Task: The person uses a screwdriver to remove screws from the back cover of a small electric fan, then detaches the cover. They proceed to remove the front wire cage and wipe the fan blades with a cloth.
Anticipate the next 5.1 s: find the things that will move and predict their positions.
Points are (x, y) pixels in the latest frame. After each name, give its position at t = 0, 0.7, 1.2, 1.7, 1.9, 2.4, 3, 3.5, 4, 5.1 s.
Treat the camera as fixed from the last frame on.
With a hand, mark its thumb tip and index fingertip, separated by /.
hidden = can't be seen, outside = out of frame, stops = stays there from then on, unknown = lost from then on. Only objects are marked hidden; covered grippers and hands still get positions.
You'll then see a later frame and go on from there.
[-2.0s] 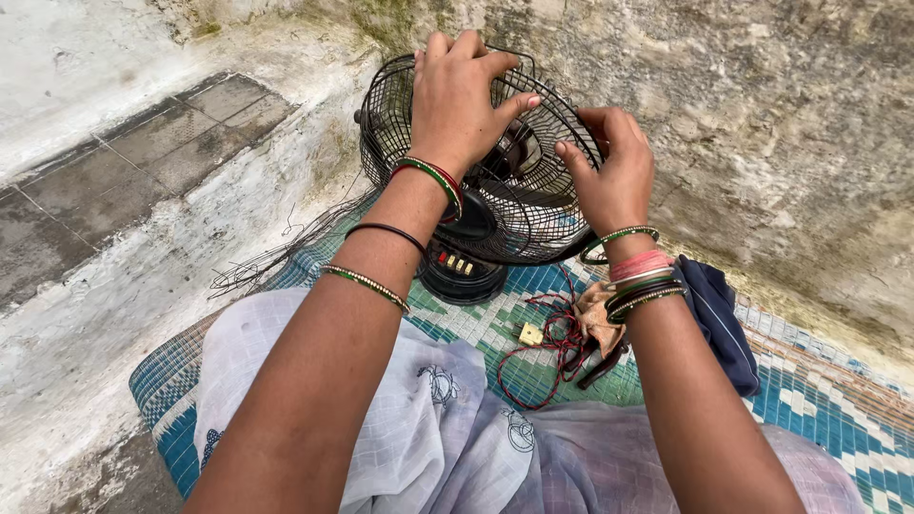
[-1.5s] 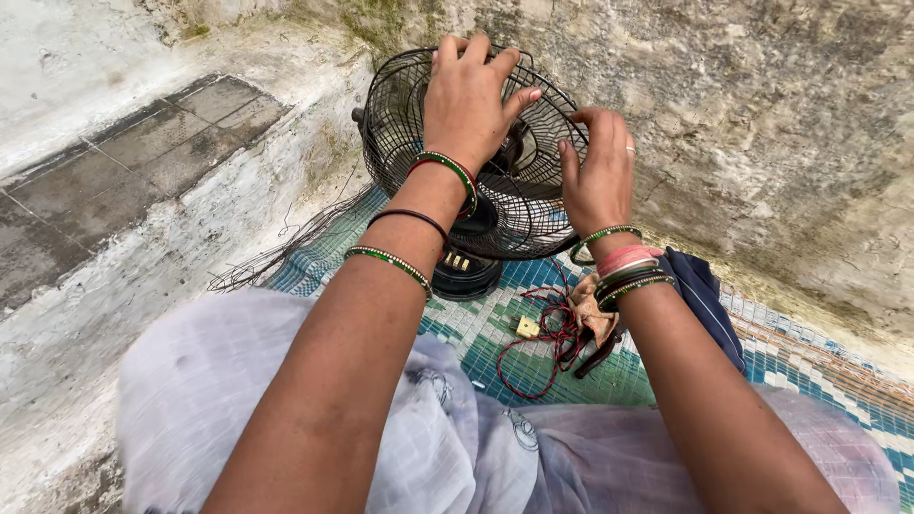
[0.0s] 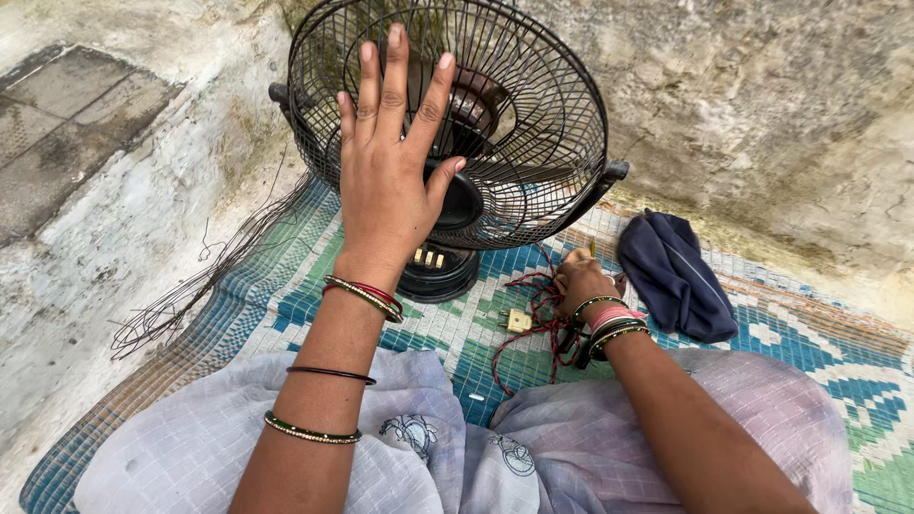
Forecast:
front wire fan cage: (446, 143) (445, 144) (443, 135) (446, 142) (446, 147) (444, 147) (450, 159) (455, 164) (449, 162) (436, 127)
beige cleaning cloth: (578, 260) (562, 219) stops
left hand: (465, 160)/(453, 60) (453, 170)/(453, 68) (452, 170)/(447, 61) (452, 170)/(446, 67) (452, 169)/(446, 70) (451, 166)/(441, 79) (449, 162)/(437, 89) (448, 164)/(439, 93) (447, 161)/(439, 87) (447, 160)/(445, 52)
right hand: (555, 295)/(572, 270) (579, 327)/(588, 317) (588, 282)/(598, 280) (612, 235)/(613, 229) (619, 225)/(619, 214) (572, 299)/(571, 292) (552, 289)/(550, 286) (600, 299)/(613, 288) (593, 276)/(591, 279) (612, 192)/(618, 178)

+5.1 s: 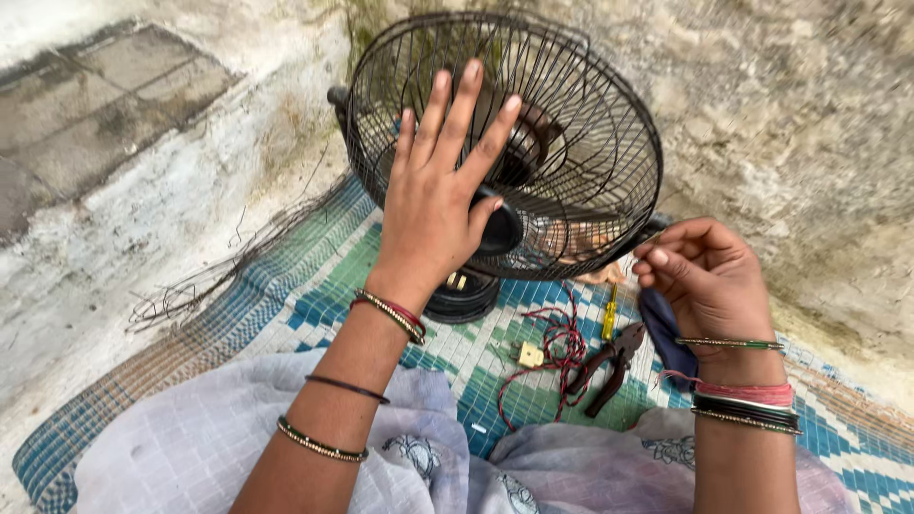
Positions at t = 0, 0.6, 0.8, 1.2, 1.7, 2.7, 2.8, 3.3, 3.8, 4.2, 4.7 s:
front wire fan cage: (497, 166) (528, 181) (546, 169) (549, 183) (567, 184) (563, 191) (564, 190) (586, 195) (585, 202) (572, 217) (525, 281)
left hand: (500, 197)/(521, 98) (569, 174)/(597, 64) (590, 162)/(655, 53) (581, 173)/(683, 85) (586, 178)/(691, 94) (624, 165)/(692, 100) (625, 161)/(691, 101) (629, 234)/(700, 121) (609, 265)/(708, 141) (589, 305)/(680, 186) (562, 342)/(547, 245)
right hand: (662, 252)/(669, 239) (715, 124)/(734, 118) (711, 123)/(724, 118) (694, 132)/(695, 124) (684, 138)/(677, 130) (680, 167)/(679, 120) (676, 166)/(679, 121) (666, 165)/(681, 126) (659, 169)/(682, 131) (681, 131)/(688, 117) (699, 184)/(701, 174)

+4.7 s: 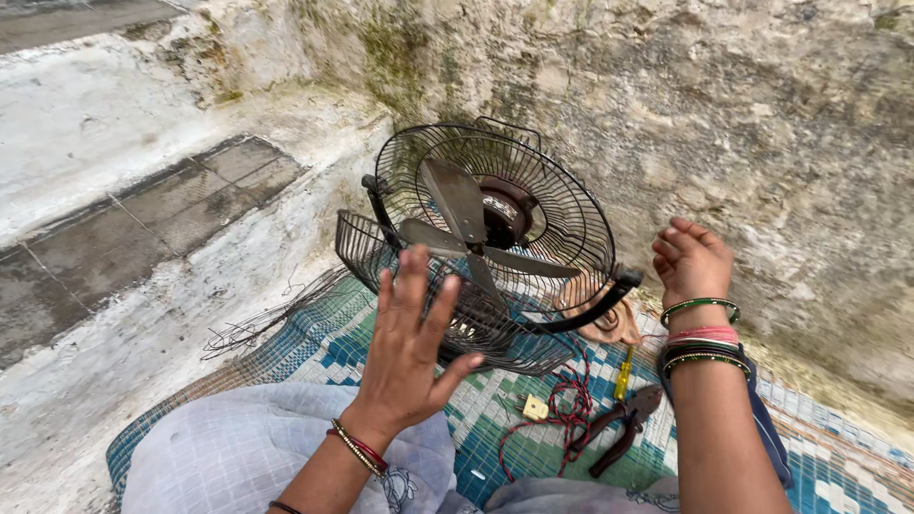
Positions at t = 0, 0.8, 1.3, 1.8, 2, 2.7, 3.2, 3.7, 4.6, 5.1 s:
front wire fan cage: (446, 303) (405, 343) (400, 337) (392, 338) (391, 338) (393, 335) (389, 335) (386, 339) (391, 338) (393, 339)
beige cleaning cloth: (600, 314) (583, 300) (687, 175) (422, 305) (330, 309) (384, 327) (390, 330) (389, 331) (393, 317) (374, 271)
left hand: (483, 354)/(454, 275) (333, 303)/(292, 289) (336, 300)/(298, 280) (332, 312)/(297, 280) (330, 314)/(301, 279) (333, 304)/(296, 266) (328, 307)/(297, 270) (325, 305)/(297, 268) (325, 316)/(298, 275) (334, 310)/(305, 269)
right hand: (672, 234)/(673, 225) (599, 340)/(601, 326) (740, 226)/(780, 206) (439, 309)/(448, 295) (378, 349)/(351, 320) (427, 366)/(394, 346) (418, 369)/(410, 354) (420, 352)/(401, 338) (432, 339)/(393, 337) (400, 315)/(389, 291)

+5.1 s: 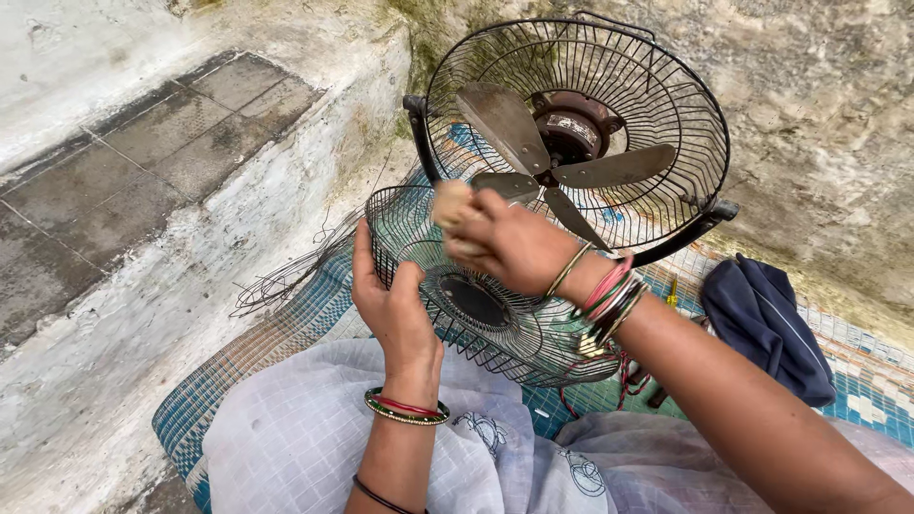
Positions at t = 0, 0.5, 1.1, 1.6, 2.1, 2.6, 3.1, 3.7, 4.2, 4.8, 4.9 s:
beige cleaning cloth: (457, 214) (485, 255) (435, 259) (456, 274) (475, 288) (474, 287) (473, 286) hidden hidden (519, 298) (513, 300)
right hand: (478, 264)/(461, 237) (517, 267)/(508, 256) (470, 289)/(441, 263) (510, 286)/(521, 263) (479, 290)/(454, 267) (483, 264)/(480, 254) (459, 276)/(457, 269) (454, 271)/(455, 266) (468, 263)/(470, 257) (503, 264)/(499, 255) (489, 262)/(486, 254)

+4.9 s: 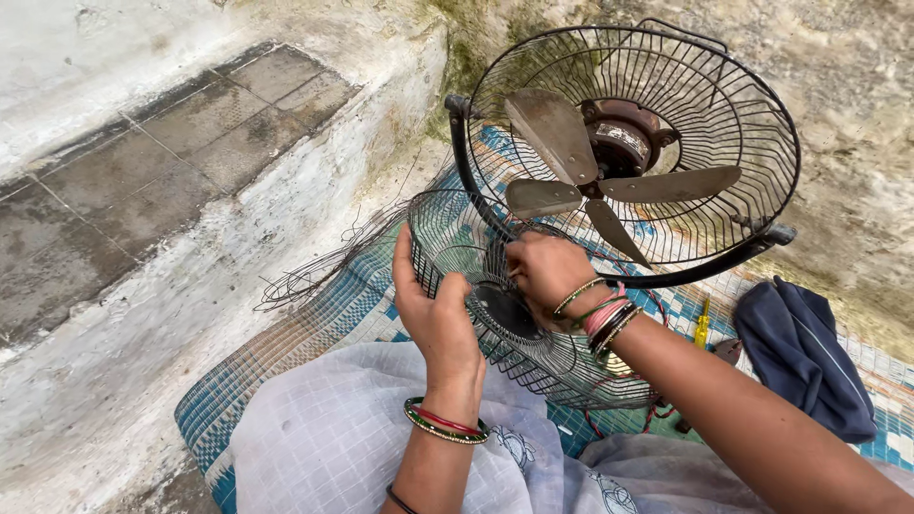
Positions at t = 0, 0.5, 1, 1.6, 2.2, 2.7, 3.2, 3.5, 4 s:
beige cleaning cloth: (544, 316) (554, 329) (565, 342) (545, 330) (553, 337) (547, 328) (548, 318) (515, 324) (505, 319)
right hand: (521, 275)/(518, 266) (538, 293)/(539, 287) (519, 309)/(495, 289) (520, 298)/(500, 285) (534, 318)/(510, 294) (536, 303)/(519, 289) (551, 298)/(532, 285) (532, 344)/(497, 321) (511, 330)/(492, 315)

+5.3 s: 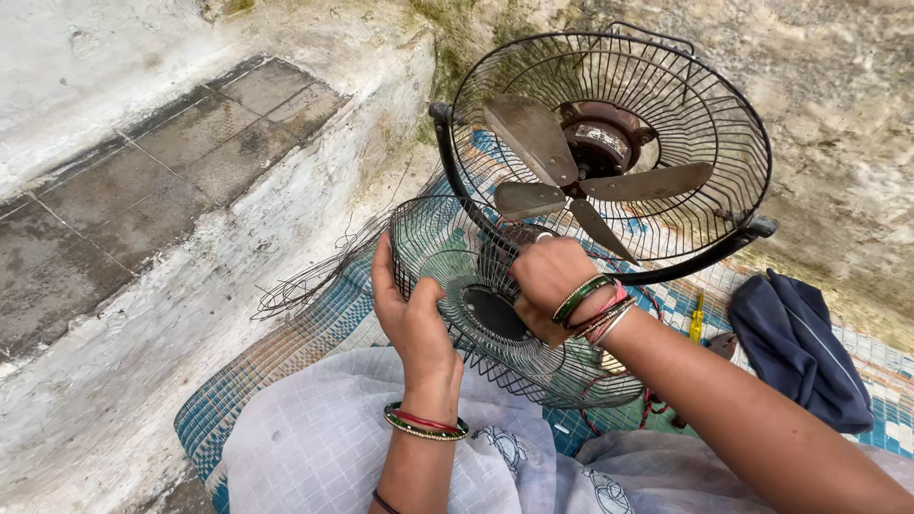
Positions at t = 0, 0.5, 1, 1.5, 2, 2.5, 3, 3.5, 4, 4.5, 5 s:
beige cleaning cloth: (538, 320) (497, 300) (497, 296) (539, 310) (513, 314) (506, 322) (503, 320) (517, 338) (479, 297) (504, 265) (484, 301)
right hand: (532, 296)/(542, 289) (505, 308)/(486, 289) (513, 316)/(494, 300) (533, 276)/(536, 270) (507, 284)/(512, 291) (525, 336)/(494, 331) (513, 336)/(498, 311) (536, 354)/(518, 343) (484, 307)/(461, 290) (517, 272)/(511, 247) (501, 309)/(499, 313)

